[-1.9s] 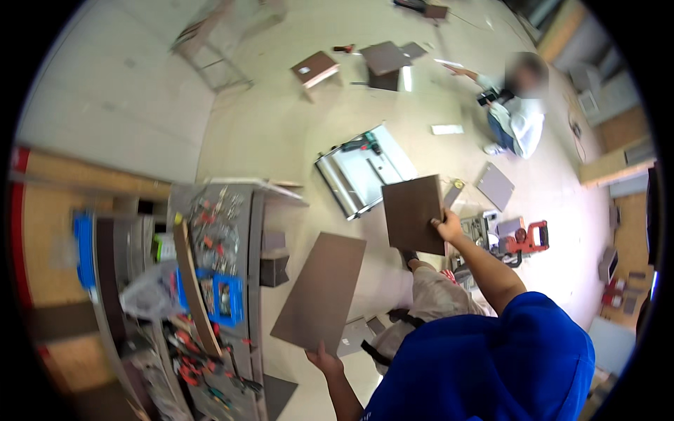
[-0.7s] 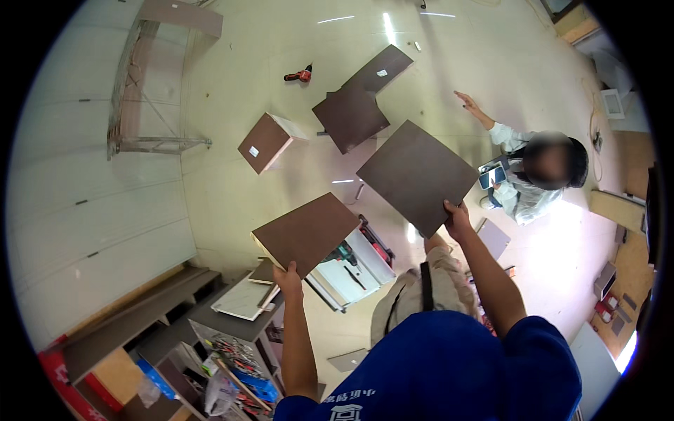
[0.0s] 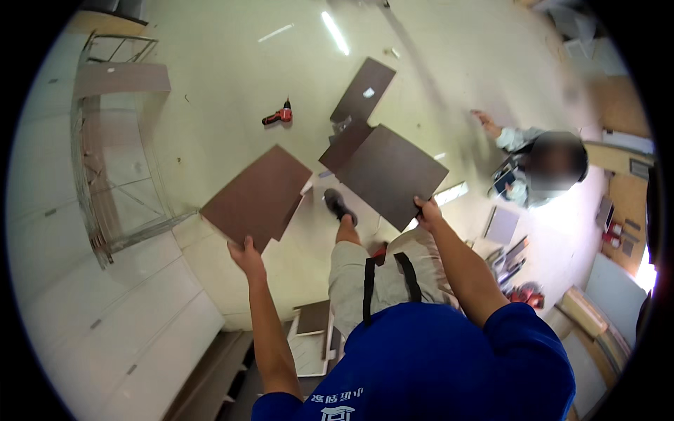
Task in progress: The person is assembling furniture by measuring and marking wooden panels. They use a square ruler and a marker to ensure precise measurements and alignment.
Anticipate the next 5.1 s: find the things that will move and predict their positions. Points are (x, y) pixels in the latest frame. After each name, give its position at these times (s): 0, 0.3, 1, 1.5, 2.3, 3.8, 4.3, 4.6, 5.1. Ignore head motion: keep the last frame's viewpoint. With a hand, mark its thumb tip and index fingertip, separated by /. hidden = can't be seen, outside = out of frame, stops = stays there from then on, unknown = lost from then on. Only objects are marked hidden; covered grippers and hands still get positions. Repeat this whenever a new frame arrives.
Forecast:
long brown wooden panel: (257, 198) (253, 162) (259, 151) (263, 151) (265, 149) (258, 142) (288, 124) (294, 120) (315, 123)
large square brown wooden panel: (392, 176) (370, 174) (359, 165) (354, 163) (354, 162) (358, 169) (362, 172) stops
left hand: (249, 237)/(239, 233) (236, 191)/(227, 186) (235, 162)/(231, 154) (239, 162)/(236, 154) (244, 159)/(240, 152) (257, 152)/(252, 146) (314, 127)/(299, 122) (322, 117)/(304, 106) (341, 118)/(340, 125)
right hand: (414, 197)/(417, 189) (386, 195)/(390, 189) (379, 185)/(389, 188) (371, 181)/(382, 188) (373, 177)/(383, 185) (377, 178)/(385, 188) (382, 185)/(386, 188) stops

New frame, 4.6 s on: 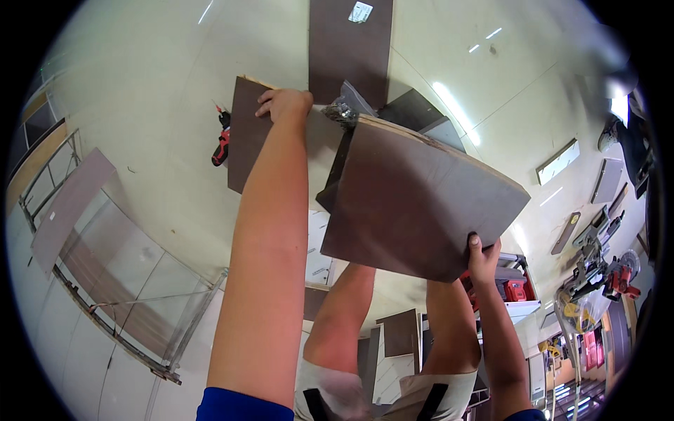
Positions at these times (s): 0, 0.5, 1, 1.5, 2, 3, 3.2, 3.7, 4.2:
long brown wooden panel: (253, 135) (267, 142) stops
large square brown wooden panel: (419, 198) (428, 202) (413, 295) (426, 340) (482, 355) (458, 321) (457, 304) (467, 294) (484, 319)
smaller square brown wooden panel: hidden hidden hidden (373, 385) (423, 406) (499, 262) (497, 228) (499, 197) (508, 210)
left hand: (300, 98)/(257, 97) (337, 104)/(343, 111) (354, 275)/(353, 259) (401, 330)/(389, 308) (493, 373)/(486, 354) (496, 253)/(491, 235) (495, 216)/(492, 202) (498, 176)/(488, 159) (516, 285)/(495, 283)
right hand: (471, 236)/(478, 222) (476, 226)/(482, 217) (472, 291)/(467, 277) (470, 339)/(459, 324) (489, 351)/(475, 341) (447, 356)/(438, 343) (451, 344)/(441, 331) (470, 341)/(463, 329) (481, 348)/(476, 340)

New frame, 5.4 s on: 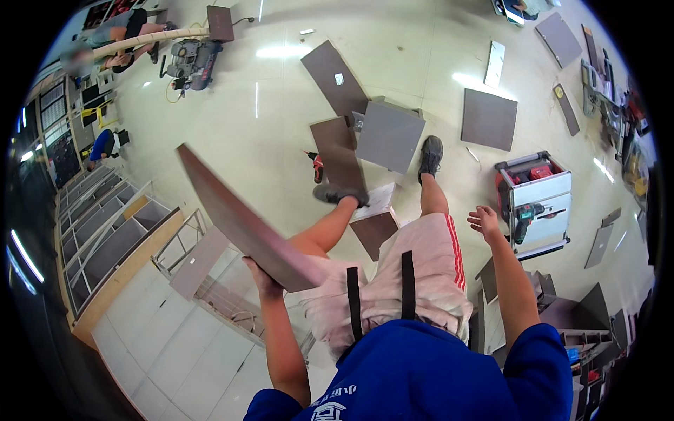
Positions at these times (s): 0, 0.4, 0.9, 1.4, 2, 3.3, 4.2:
large square brown wooden panel: (247, 223) (274, 220) (245, 243) (251, 248) (326, 234) (346, 186) (393, 146)
small brown wooden stool with white label: (375, 226) (375, 226) (375, 226) (375, 226) (375, 226) (409, 240) (417, 246)
left hand: (243, 259)/(260, 243) (241, 259)/(252, 243) (233, 270)/(245, 258) (242, 274)/(253, 263) (297, 265)/(309, 252) (318, 215)/(321, 208) (370, 150)/(361, 147)
right hand: (477, 207)/(475, 207) (455, 194)/(453, 194) (420, 264)/(426, 258) (397, 261)/(403, 256) (477, 236)/(477, 233) (409, 225)/(416, 207) (404, 239)/(406, 230)

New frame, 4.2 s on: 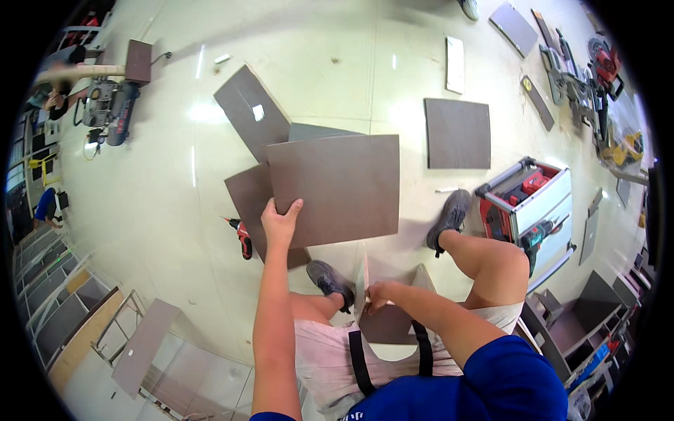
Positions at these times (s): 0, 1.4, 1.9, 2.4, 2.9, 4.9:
large square brown wooden panel: (335, 189) (378, 232) stops
left hand: (299, 201)/(287, 199) (330, 342)/(328, 338) (326, 344)/(326, 333) (355, 345)/(355, 332) (380, 369)/(373, 365) (326, 343)/(318, 330)

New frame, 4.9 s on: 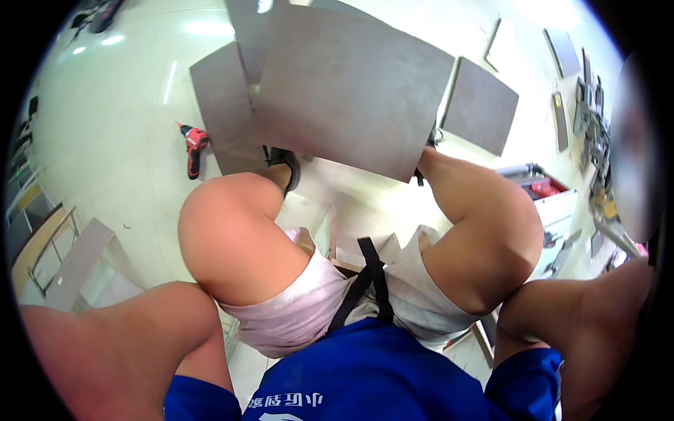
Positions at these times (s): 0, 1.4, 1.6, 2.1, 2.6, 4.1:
right hand: (563, 188)/(603, 108) (393, 75)/(379, 53) (395, 76)/(385, 49) (486, 82)/(467, 45) (548, 64)/(533, 32) (500, 120)/(490, 108)

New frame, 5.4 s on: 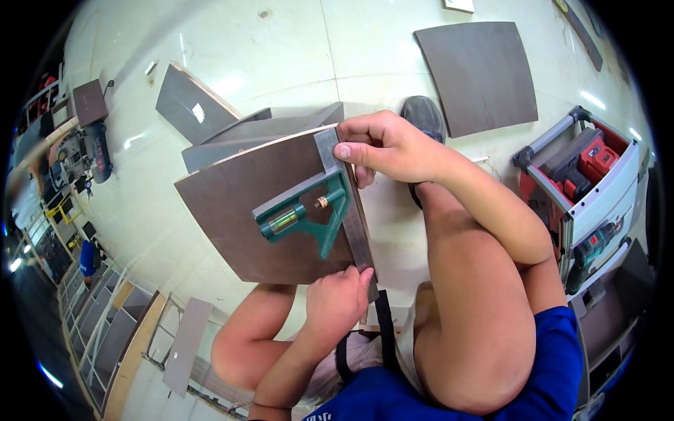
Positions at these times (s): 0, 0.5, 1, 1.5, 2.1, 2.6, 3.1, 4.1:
large square brown wooden panel: (276, 207) (277, 207) (283, 207) (293, 207) (295, 207) (277, 209) (277, 215) (276, 205)
green combination square with steel ruler: (329, 205) (328, 206) (323, 203) (319, 204) (319, 203) (322, 185) stops
left hand: (369, 273)/(354, 284) (365, 274)/(354, 281) (368, 272)/(356, 278) (365, 272)/(352, 282) (363, 272)/(349, 284) (363, 254)/(346, 265) (364, 252)/(349, 260) (366, 257)/(351, 265)
right hand: (336, 150)/(344, 162) (337, 150)/(337, 155) (334, 147)/(334, 154) (337, 140)/(349, 160) (335, 142)/(348, 161) (328, 120)/(334, 137) (331, 117)/(336, 133) (333, 125)/(334, 136)

